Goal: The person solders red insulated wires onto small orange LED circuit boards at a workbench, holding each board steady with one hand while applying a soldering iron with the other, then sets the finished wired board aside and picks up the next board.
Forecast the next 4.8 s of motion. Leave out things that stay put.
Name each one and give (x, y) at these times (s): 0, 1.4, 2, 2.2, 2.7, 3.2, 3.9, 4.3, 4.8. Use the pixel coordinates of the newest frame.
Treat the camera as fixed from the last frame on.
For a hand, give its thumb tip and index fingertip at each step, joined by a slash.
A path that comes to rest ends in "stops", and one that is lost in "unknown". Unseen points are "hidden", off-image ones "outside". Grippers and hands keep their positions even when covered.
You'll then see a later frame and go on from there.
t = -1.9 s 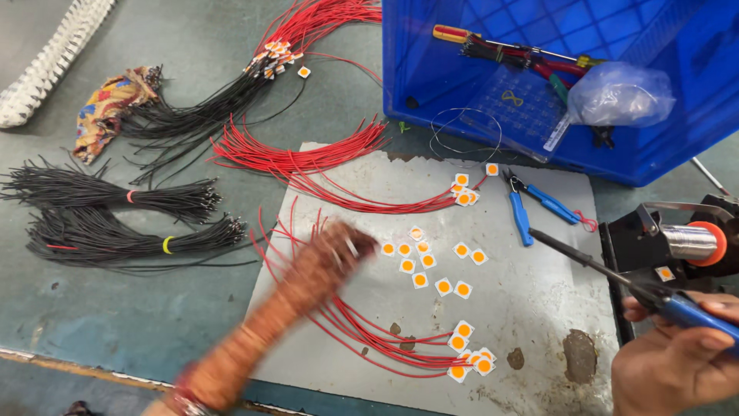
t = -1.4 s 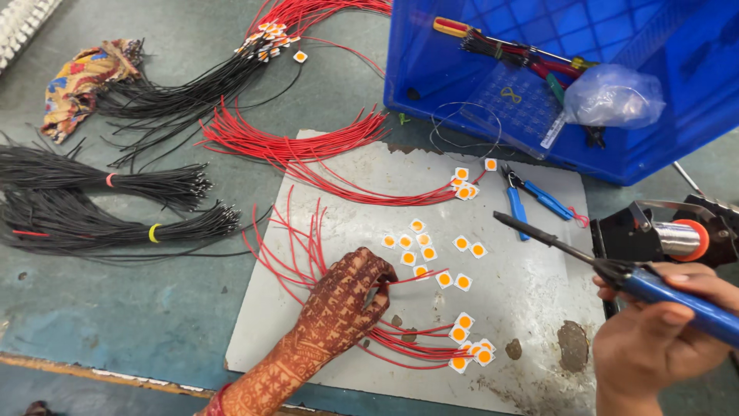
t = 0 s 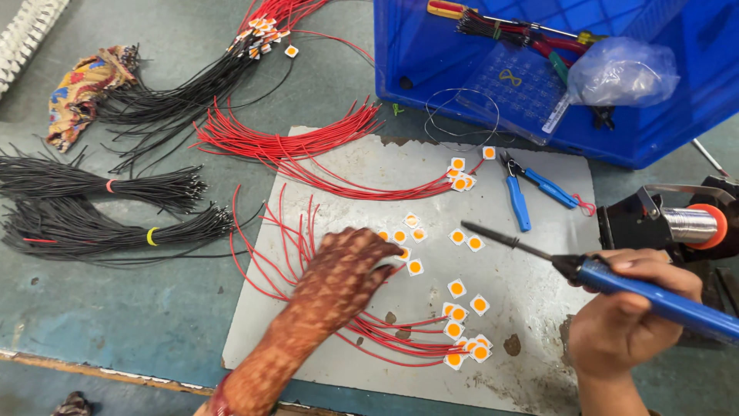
blue soldering iron: (600, 275) (664, 272) (660, 262) (647, 261) (656, 265) (651, 263) (583, 304) (543, 343) (524, 343)
orange LED board: (479, 305) (479, 305) (479, 305) (479, 305) (479, 305) (454, 292) stops
orange LED board: (456, 289) hidden (436, 279) stops
red insulated wire: hidden hidden hidden (331, 294) hidden hidden (315, 288) (338, 325) (341, 326)
left hand: (388, 273)/(398, 254) (426, 304)/(443, 284) (409, 299)/(418, 283) (410, 336)/(429, 316) (435, 301)/(449, 288) (434, 312)/(435, 291) (399, 273)/(396, 259) (413, 342)/(427, 317) (418, 343)/(433, 318)
right hand: (629, 305)/(631, 275) (708, 320)/(700, 285) (703, 305)/(696, 273) (694, 302)/(683, 271) (696, 308)/(685, 273) (698, 308)/(687, 275) (644, 345)/(623, 293) (579, 381)/(560, 323) (533, 371)/(533, 322)

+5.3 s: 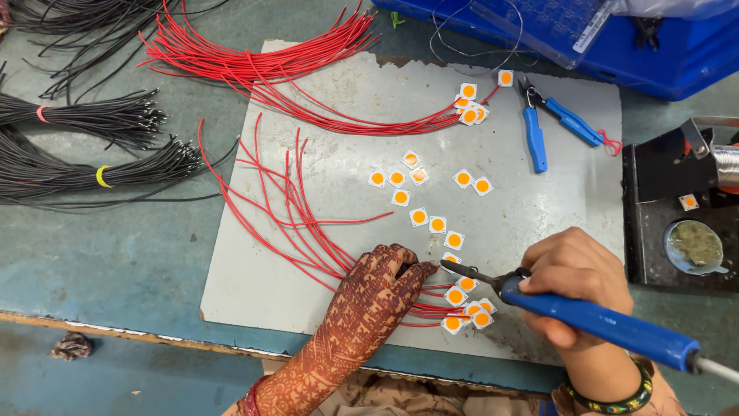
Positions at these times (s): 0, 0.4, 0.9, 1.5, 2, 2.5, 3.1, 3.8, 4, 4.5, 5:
blue soldering iron: (531, 296) (522, 301) (513, 302) (541, 294) (629, 260) (647, 234) (586, 254) (525, 256) (521, 259) (516, 262) (501, 271)
orange LED board: (450, 261) (450, 261) (450, 261) (450, 261) (462, 273) stops
red insulated wire: (319, 222) (319, 222) (319, 222) (319, 222) (319, 222) (319, 222) (307, 226) (329, 263) stops
left hand: (415, 290)/(430, 267) (421, 291)/(436, 266) (428, 292)/(448, 260) (427, 291)/(444, 263) (430, 295)/(445, 274) (426, 254)/(441, 230) (386, 232)/(389, 215) (420, 266)/(429, 245) stops
right hand: (538, 326)/(538, 273) (523, 345)/(523, 278) (508, 348)/(515, 281) (560, 322)/(559, 269) (728, 307)/(686, 245) (726, 275)/(672, 246) (659, 296)/(630, 239) (527, 282)/(527, 231) (526, 286)/(525, 238) (515, 294)/(517, 240) (491, 304)/(497, 250)

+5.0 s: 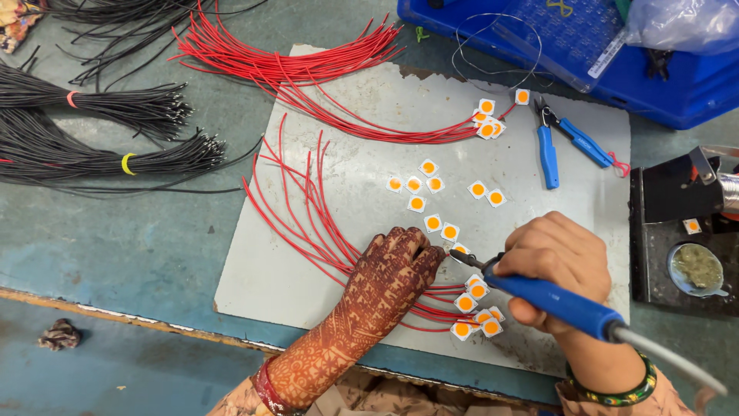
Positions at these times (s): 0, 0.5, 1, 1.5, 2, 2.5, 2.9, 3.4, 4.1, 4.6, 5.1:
blue soldering iron: (512, 281) (538, 273) (595, 236) (573, 216) (542, 205) (586, 201) (588, 203) (565, 213) (591, 229) (596, 232) (648, 224)
red insulated wire: hidden hidden hidden hidden hidden hidden hidden hidden (302, 203) (333, 247) (327, 242)
left hand: (427, 275)/(440, 253) (425, 274)/(440, 249) (431, 278)/(439, 263) (378, 176)/(379, 155) (290, 85)/(279, 58) (325, 80)/(321, 53) (351, 69)/(348, 57) (292, 69)/(287, 50) (358, 236)/(367, 222) (416, 243)/(420, 223) (419, 243)/(437, 234)
right hand: (502, 312)/(507, 261) (556, 304)/(547, 252) (636, 277)/(635, 222) (569, 237)/(579, 201) (513, 207)/(552, 190) (572, 212)/(612, 196) (571, 217)/(612, 201) (549, 222)/(571, 200) (608, 249)/(603, 214) (632, 255)/(617, 211) (721, 247)/(680, 216)

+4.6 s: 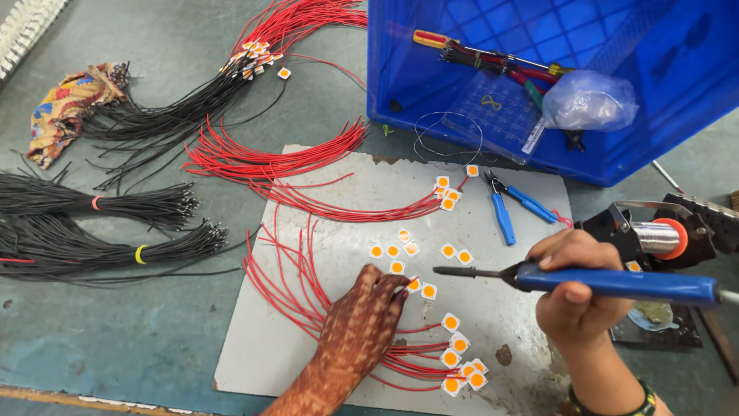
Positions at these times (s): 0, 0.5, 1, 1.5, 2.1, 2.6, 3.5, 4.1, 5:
blue soldering iron: (545, 278) (589, 268) (508, 327) (495, 330) (489, 328) (487, 330) (463, 349) (567, 293) (571, 252)
orange LED board: (428, 291) (428, 291) (428, 291) (428, 291) (428, 291) (428, 291) (428, 291) (426, 306) (446, 319)
red insulated wire: (323, 314) (317, 310) (324, 336) (327, 338) (330, 338) (332, 339) (342, 334) (338, 333) hidden
left hand: (400, 303)/(403, 284) (404, 303)/(419, 294) (401, 338)/(404, 320) (408, 348)/(411, 318) (411, 348)/(414, 318) (411, 347)/(414, 317) (420, 335)/(419, 318) (413, 335)/(413, 317) (390, 286)/(403, 268)
right hand: (573, 295)/(561, 258) (642, 282)/(615, 258) (518, 352)/(513, 308) (493, 353)/(494, 311) (488, 350)/(490, 310) (489, 356)/(488, 313) (446, 386)/(454, 327) (635, 328)/(610, 274) (608, 286)/(599, 254)

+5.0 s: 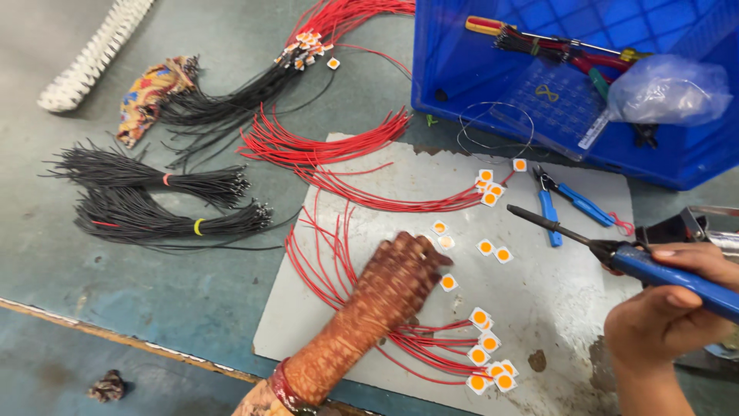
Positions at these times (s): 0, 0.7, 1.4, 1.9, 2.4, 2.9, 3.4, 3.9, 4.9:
blue soldering iron: (633, 260) (599, 262) (567, 280) (515, 284) (509, 285) (509, 287) (498, 287) (526, 278) (630, 221)
red insulated wire: (335, 173) (343, 225) (352, 279) (356, 278) (356, 279) (357, 280) (357, 283) (357, 282) hidden
left hand: (427, 279)/(442, 262) (379, 159)/(371, 140) (423, 285)/(435, 268) (427, 313)/(439, 276) (426, 292)/(440, 273) (429, 322)/(442, 278) (430, 317)/(445, 275) (431, 305)/(445, 274) (453, 273)/(457, 256)
right hand: (675, 302)/(669, 266) (584, 290)/(632, 261) (598, 297)/(598, 257) (505, 289)/(516, 264) (498, 291)/(511, 266) (495, 293)/(509, 268) (474, 287)/(498, 272) (525, 281)/(541, 259) (665, 234)/(652, 218)

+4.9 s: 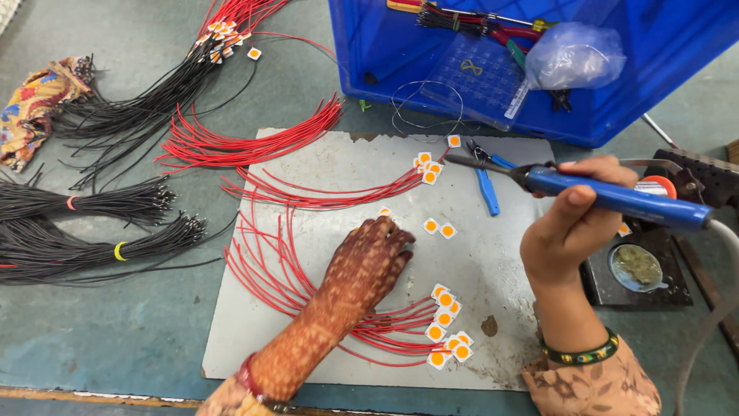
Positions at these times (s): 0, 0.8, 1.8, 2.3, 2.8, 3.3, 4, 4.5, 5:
blue soldering iron: (552, 183) (560, 174) (562, 173) (553, 173) (553, 178) (551, 175) (554, 200) (504, 257) (463, 288)
orange LED board: (431, 225) (406, 250) stops
red insulated wire: hidden hidden hidden hidden hidden (265, 66) (299, 277) (314, 301) (322, 303)
red insulated wire: hidden hidden hidden hidden hidden (268, 60) (306, 252) (330, 265) (330, 265)
left hand: (406, 255)/(408, 238) (383, 261)/(401, 250) (414, 287)/(422, 269) (308, 158)/(302, 142) (309, 126)/(308, 122) (259, 87)/(264, 79) (380, 285)/(379, 265) (386, 304)/(392, 286) (392, 300)/(396, 283)
right hand: (581, 191)/(571, 177) (607, 176)/(580, 165) (609, 175)/(583, 163) (599, 178)/(575, 165) (596, 183)/(573, 171) (590, 179)/(569, 168) (616, 198)/(573, 191) (539, 270)/(517, 234) (455, 309)/(459, 270)

